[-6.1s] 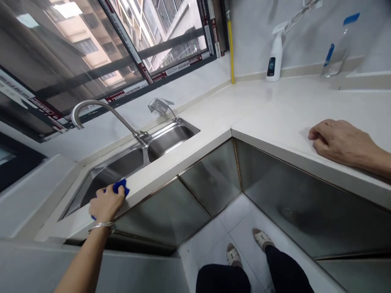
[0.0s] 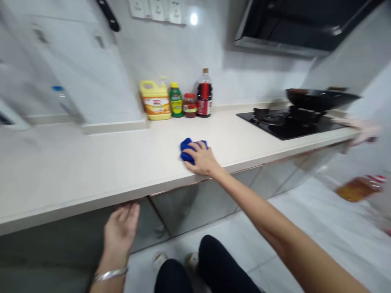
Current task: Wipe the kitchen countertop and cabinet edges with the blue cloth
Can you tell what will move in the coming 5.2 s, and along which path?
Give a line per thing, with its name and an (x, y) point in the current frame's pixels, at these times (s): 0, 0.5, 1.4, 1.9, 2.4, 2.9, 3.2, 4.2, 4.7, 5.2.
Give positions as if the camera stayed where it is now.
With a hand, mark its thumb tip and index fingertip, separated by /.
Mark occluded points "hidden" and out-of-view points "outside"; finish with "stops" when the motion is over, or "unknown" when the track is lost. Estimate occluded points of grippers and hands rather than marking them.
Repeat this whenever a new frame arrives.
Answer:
blue cloth: (191, 150) (183, 154) (184, 153) (184, 153) (185, 154) (186, 154) (186, 153) (186, 157) (177, 157) (167, 157)
grey cabinet door with copper trim: (82, 243) (63, 258) (70, 263) (51, 281) outside outside outside outside outside outside
left hand: (114, 220)/(110, 216) (115, 217)/(105, 217) (97, 236)/(97, 230) (76, 276)/(76, 276) outside outside outside outside outside outside

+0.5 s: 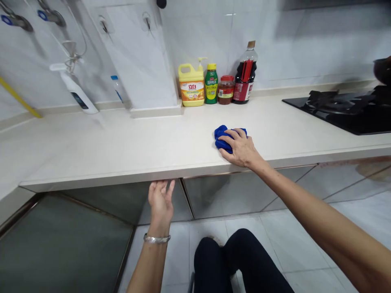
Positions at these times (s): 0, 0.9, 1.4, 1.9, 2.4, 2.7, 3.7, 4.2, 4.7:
blue cloth: (228, 138) (229, 137) (229, 137) (229, 138) (230, 138) (230, 137) (230, 141) (220, 140) (210, 139)
grey cabinet door with copper trim: (131, 203) (135, 208) (125, 216) (119, 233) (115, 242) (117, 239) (115, 241) (109, 238) (113, 237)
left hand: (165, 184)/(159, 183) (153, 196)/(153, 191) (142, 220)/(142, 220) (127, 245)/(122, 256) (120, 259)/(110, 271) (117, 256)/(110, 272) (125, 257)/(116, 271) (122, 260)/(120, 271) (120, 260)/(120, 270)

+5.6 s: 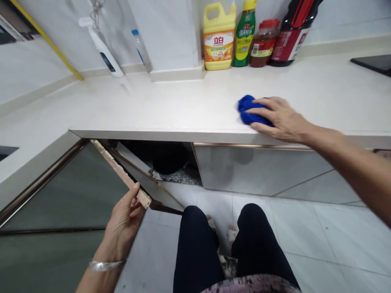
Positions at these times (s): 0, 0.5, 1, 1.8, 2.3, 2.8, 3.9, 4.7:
blue cloth: (254, 111) (241, 109) (229, 107) (293, 104) (342, 120) (214, 120) (306, 104) (321, 105)
grey cabinet door with copper trim: (134, 177) (129, 179) (131, 176) (117, 183) (120, 183) (125, 179) (119, 183) (148, 158)
left hand: (141, 185)/(134, 195) (142, 185)/(133, 199) (143, 185)/(134, 198) (136, 189)/(133, 200) (140, 187)/(136, 197) (140, 187)/(133, 200) (137, 186)/(136, 198) (170, 142)/(168, 146)

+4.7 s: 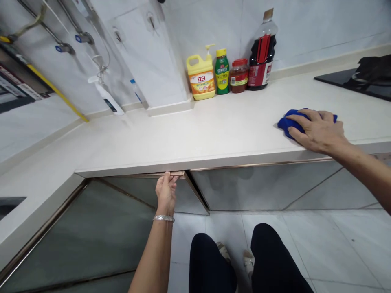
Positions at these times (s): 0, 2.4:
blue cloth: (298, 123) (296, 93)
grey cabinet door with copper trim: (150, 192) (198, 177)
left hand: (169, 172)/(167, 176) (197, 141)/(192, 144)
right hand: (287, 126)/(287, 118) (279, 102)/(283, 96)

